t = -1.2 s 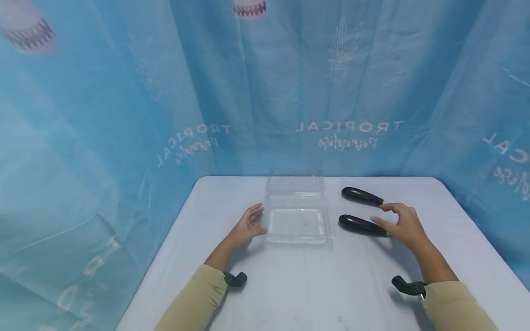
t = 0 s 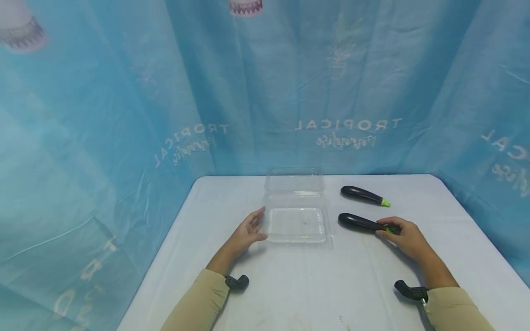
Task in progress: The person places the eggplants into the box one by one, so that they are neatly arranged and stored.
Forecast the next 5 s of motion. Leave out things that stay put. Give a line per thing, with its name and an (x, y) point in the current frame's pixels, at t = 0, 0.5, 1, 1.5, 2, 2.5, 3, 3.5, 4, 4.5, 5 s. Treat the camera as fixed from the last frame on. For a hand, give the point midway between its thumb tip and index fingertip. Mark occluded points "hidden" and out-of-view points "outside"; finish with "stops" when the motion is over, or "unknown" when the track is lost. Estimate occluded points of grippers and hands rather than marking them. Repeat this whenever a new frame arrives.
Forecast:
dark purple eggplant with green stem: (364, 223) (365, 218) (361, 205) (341, 201) (323, 200) (305, 204) (298, 210) stops
right hand: (370, 226) (371, 220) (368, 209) (348, 203) (330, 202) (313, 205) (303, 208) (298, 209) stops

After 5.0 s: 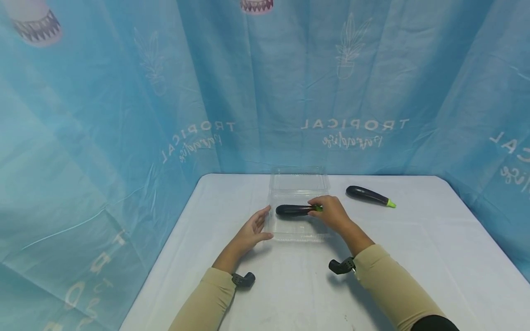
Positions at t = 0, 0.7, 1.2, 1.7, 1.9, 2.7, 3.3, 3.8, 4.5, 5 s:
dark purple eggplant with green stem: (371, 195) (371, 195) (371, 195) (371, 195) (371, 195) (368, 193) (367, 192) (364, 189) (343, 168) (322, 176)
right hand: (303, 208) (324, 190) (362, 187) (380, 195) (377, 198) (372, 198) (372, 196) (369, 192) (350, 173) (331, 181)

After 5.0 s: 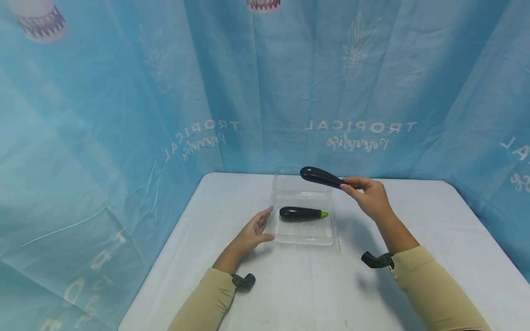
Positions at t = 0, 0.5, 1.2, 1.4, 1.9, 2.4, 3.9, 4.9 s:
dark purple eggplant with green stem: (325, 178) (311, 205) (304, 225) (304, 226) (303, 228) (302, 229) (304, 234) (304, 234)
left hand: (268, 221) (268, 222) (267, 223) (267, 222) (267, 222) (268, 222) (264, 190) (265, 191)
right hand: (335, 183) (321, 208) (311, 222) (310, 223) (307, 226) (306, 227) (333, 193) (331, 193)

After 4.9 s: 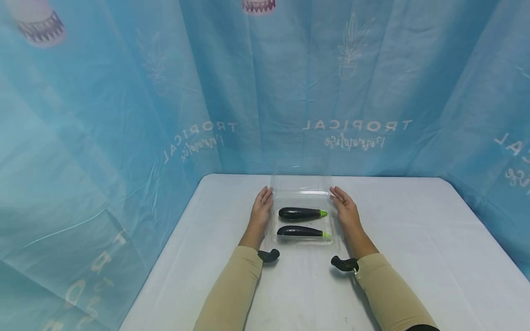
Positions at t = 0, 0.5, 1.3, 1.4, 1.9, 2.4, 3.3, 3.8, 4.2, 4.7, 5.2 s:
left hand: (263, 191) (263, 191) (265, 195) (265, 195) (263, 198) (264, 212) (265, 216) stops
right hand: (329, 191) (329, 191) (328, 195) (328, 195) (331, 199) (329, 211) (328, 216) stops

